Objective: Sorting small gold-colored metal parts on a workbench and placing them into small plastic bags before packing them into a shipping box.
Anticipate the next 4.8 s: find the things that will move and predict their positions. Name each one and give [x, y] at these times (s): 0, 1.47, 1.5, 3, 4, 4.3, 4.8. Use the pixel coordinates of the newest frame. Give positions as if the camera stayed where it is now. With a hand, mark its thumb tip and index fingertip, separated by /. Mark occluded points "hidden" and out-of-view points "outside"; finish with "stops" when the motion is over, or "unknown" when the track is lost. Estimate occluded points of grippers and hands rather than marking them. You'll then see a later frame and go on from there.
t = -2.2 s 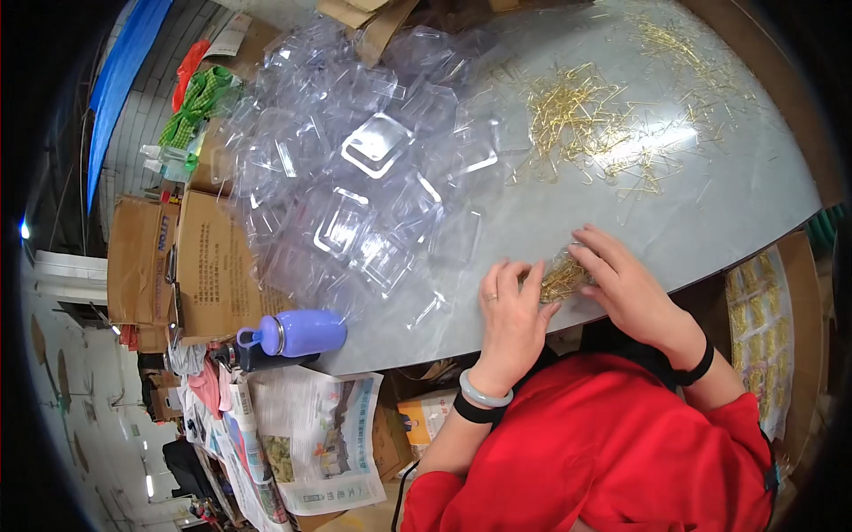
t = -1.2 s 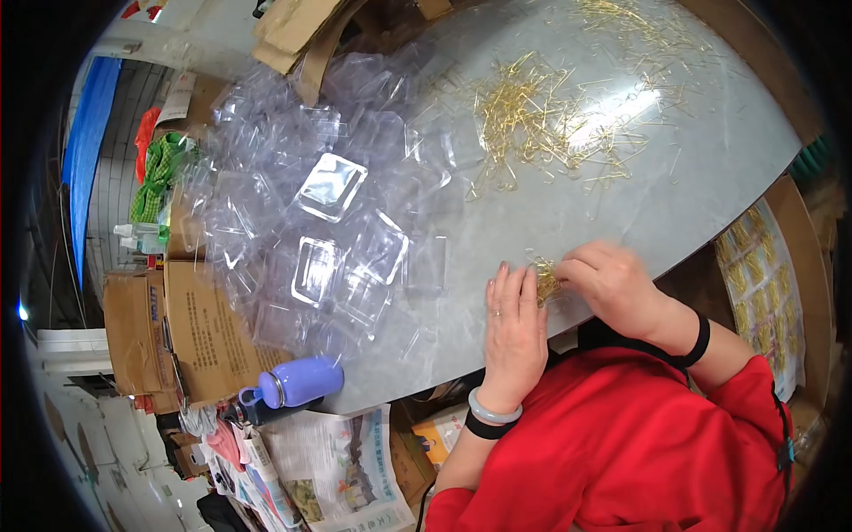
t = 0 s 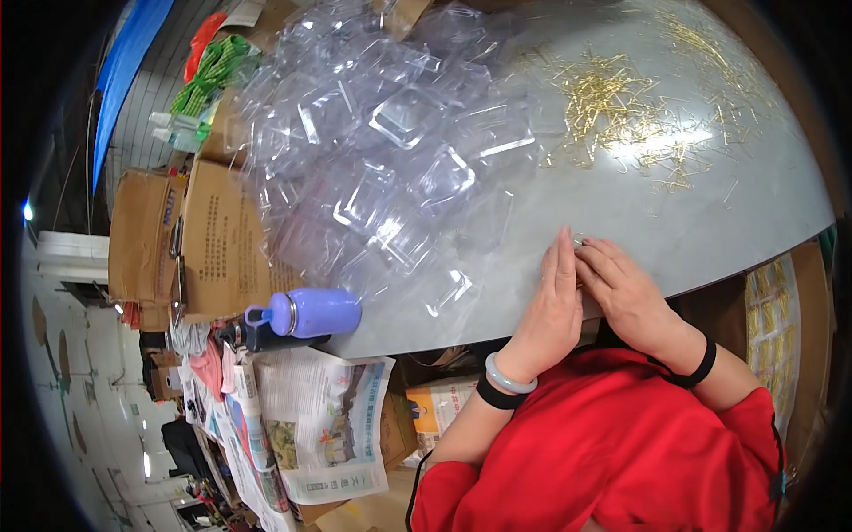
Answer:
clear plastic blister tray: [446, 291] [578, 265] [576, 269] [566, 274] [592, 271] [594, 261] [596, 268]
bunch of gold metal hooks: [579, 245] [580, 253] [584, 256] [568, 270] [595, 273] stops
left hand: [576, 292]/[561, 227] [557, 288]/[564, 290] [552, 297]/[556, 297] [545, 267]/[539, 240] [597, 292]/[567, 236] [595, 293]/[576, 247] [593, 298]/[580, 248]
right hand: [597, 291]/[578, 256] [607, 269]/[596, 246] [607, 270]/[595, 247] [594, 274]/[570, 252] [603, 249]/[591, 241] [630, 247]/[623, 230] [625, 256]/[627, 251]

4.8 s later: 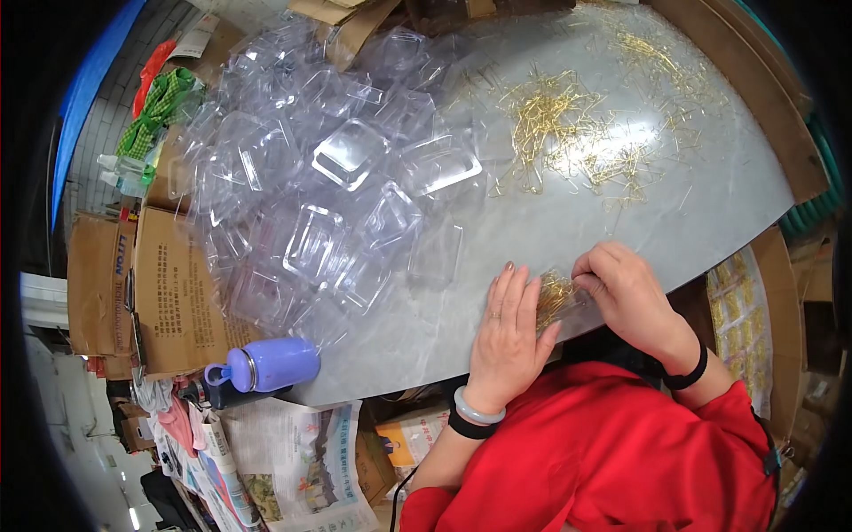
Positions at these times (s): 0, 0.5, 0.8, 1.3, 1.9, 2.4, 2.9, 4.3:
clear plastic blister tray: [554, 297] [559, 298] [557, 297] [552, 299] [529, 282] [527, 281] [515, 280] [484, 273]
bunch of gold metal hooks: [552, 297] [554, 297] [553, 297] [550, 299] [526, 282] [526, 279] [513, 278] [483, 273]
bunch of gold metal hooks: hidden hidden hidden hidden hidden [568, 95] [594, 215] hidden
left hand: [553, 322]/[535, 276] [555, 324]/[536, 276] [554, 324]/[535, 276] [553, 324]/[535, 276] [533, 310]/[513, 278] [528, 306]/[508, 273] [521, 305]/[492, 273] [544, 320]/[526, 273]
right hand: [582, 278]/[584, 274] [583, 275]/[581, 266] [583, 282]/[590, 277] [568, 287]/[567, 279] [621, 222]/[615, 187] [576, 119]/[560, 92] [595, 252]/[594, 197] [548, 287]/[544, 262]

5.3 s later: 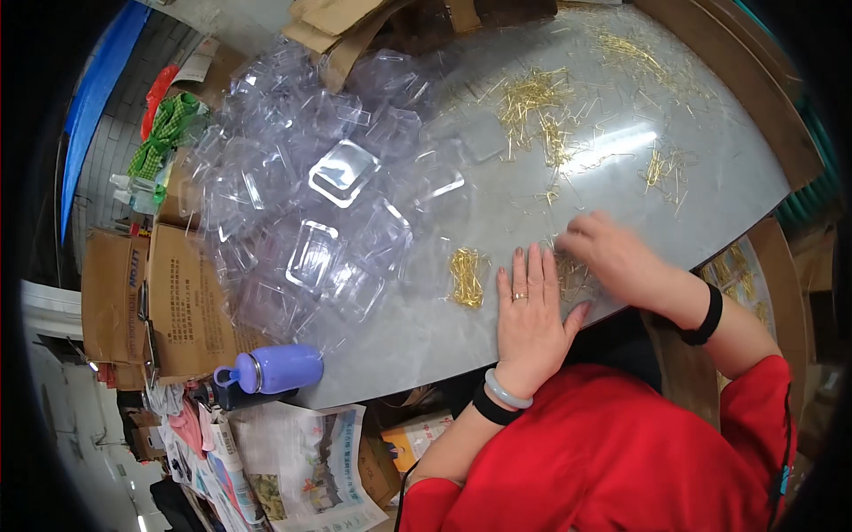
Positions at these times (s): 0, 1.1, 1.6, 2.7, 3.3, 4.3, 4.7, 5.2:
right hand: [585, 255]/[565, 235] [597, 239]/[592, 228] [603, 246]/[596, 221] [589, 248]/[585, 232] [595, 238]/[577, 224] [601, 230]/[591, 210] [582, 311]/[576, 258] [573, 305]/[563, 266]

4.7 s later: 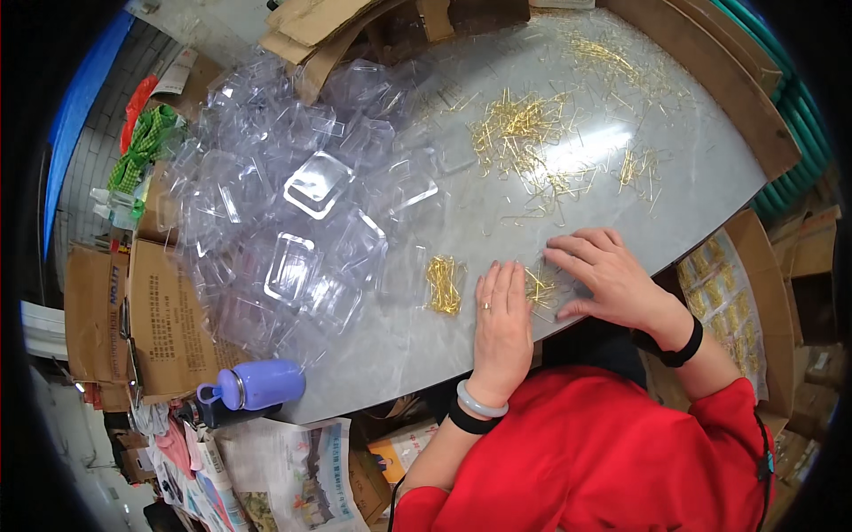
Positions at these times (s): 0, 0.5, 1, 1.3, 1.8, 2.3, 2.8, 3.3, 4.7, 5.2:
left hand: [527, 305]/[517, 263] [524, 312]/[517, 265] [504, 315]/[498, 272] [509, 310]/[513, 276] [523, 307]/[518, 273] [532, 314]/[518, 271] [525, 313]/[526, 280] [527, 312]/[517, 289] [523, 322]/[518, 284] [518, 319]/[520, 288]
right hand: [561, 312]/[552, 260] [551, 307]/[539, 269] [551, 312]/[546, 264] [564, 301]/[546, 262] [564, 310]/[545, 272] [562, 306]/[553, 267] [552, 312]/[531, 269] [564, 310]/[562, 269] [556, 310]/[539, 268] [560, 306]/[532, 269]

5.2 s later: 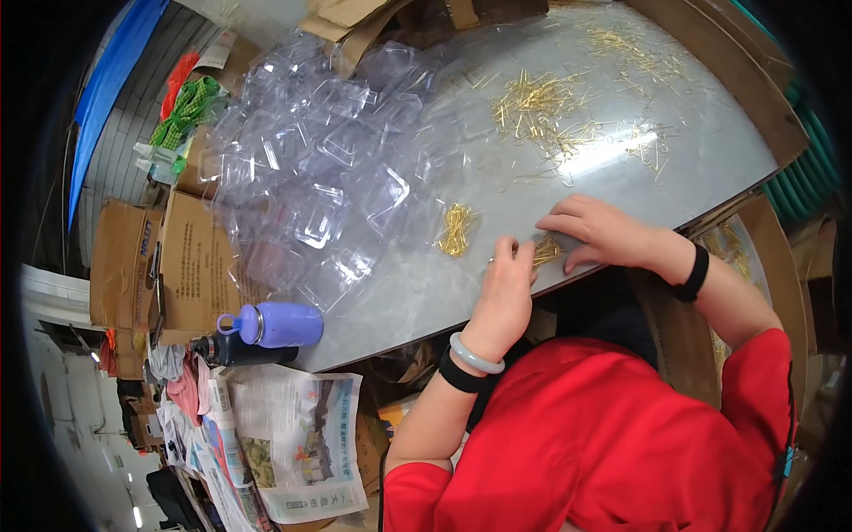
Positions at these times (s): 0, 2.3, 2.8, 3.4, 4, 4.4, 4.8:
clear plastic blister tray: [457, 229] [457, 229] [470, 247] [528, 327] [510, 263] [529, 250] [529, 249]
bunch of gold metal hooks: [457, 229] [457, 229] [467, 249] [529, 330] [508, 263] [528, 251] [529, 249]
bunch of gold metal hooks: [546, 250] [537, 257] [536, 256] [529, 307] [511, 260] [532, 248] [531, 249]
left hand: [530, 275]/[533, 244] [484, 274]/[482, 270] [451, 271]/[460, 280] [515, 333]/[523, 339] [499, 267]/[502, 277] [546, 280]/[511, 235] [542, 279]/[520, 240]
right hand: [571, 265]/[543, 225] [567, 256]/[554, 242] [571, 256]/[555, 244] [557, 301]/[542, 289] [543, 262]/[525, 249] [557, 261]/[552, 222] [555, 288]/[538, 248]

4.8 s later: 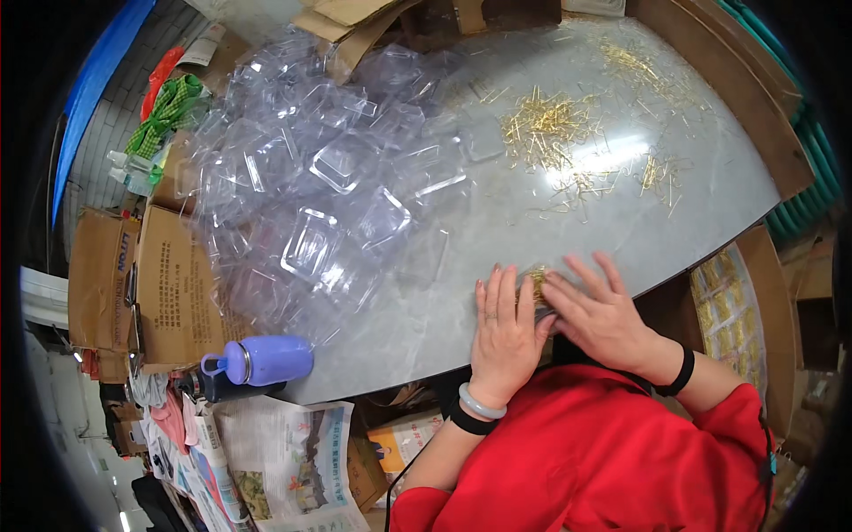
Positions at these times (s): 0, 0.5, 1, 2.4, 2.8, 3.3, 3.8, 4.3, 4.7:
clear plastic blister tray: [538, 287] [539, 286] [499, 276] [475, 265] stops
bunch of gold metal hooks: [538, 287] [539, 286] [499, 276] [475, 265] stops
bunch of gold metal hooks: [538, 285] [540, 285] [500, 274] [475, 265] stops
bunch of gold metal hooks: [659, 176] [654, 164] [638, 221] [561, 261] [584, 264] [578, 279] [551, 290] [568, 287] [563, 290]
left hand: [547, 316]/[527, 275] [539, 317]/[526, 283] [502, 308]/[486, 272] [584, 309]/[546, 255] [567, 301]/[573, 256] [565, 302]/[563, 253] [538, 306]/[531, 276] [558, 306]/[554, 269] [547, 303]/[546, 269]
right hand: [560, 325]/[548, 287] [641, 165]/[643, 128] [631, 233]/[632, 202] [589, 288]/[584, 266] [599, 285]/[592, 249] [592, 298]/[585, 250] [572, 304]/[562, 282] [583, 309]/[568, 258] [581, 306]/[560, 260]

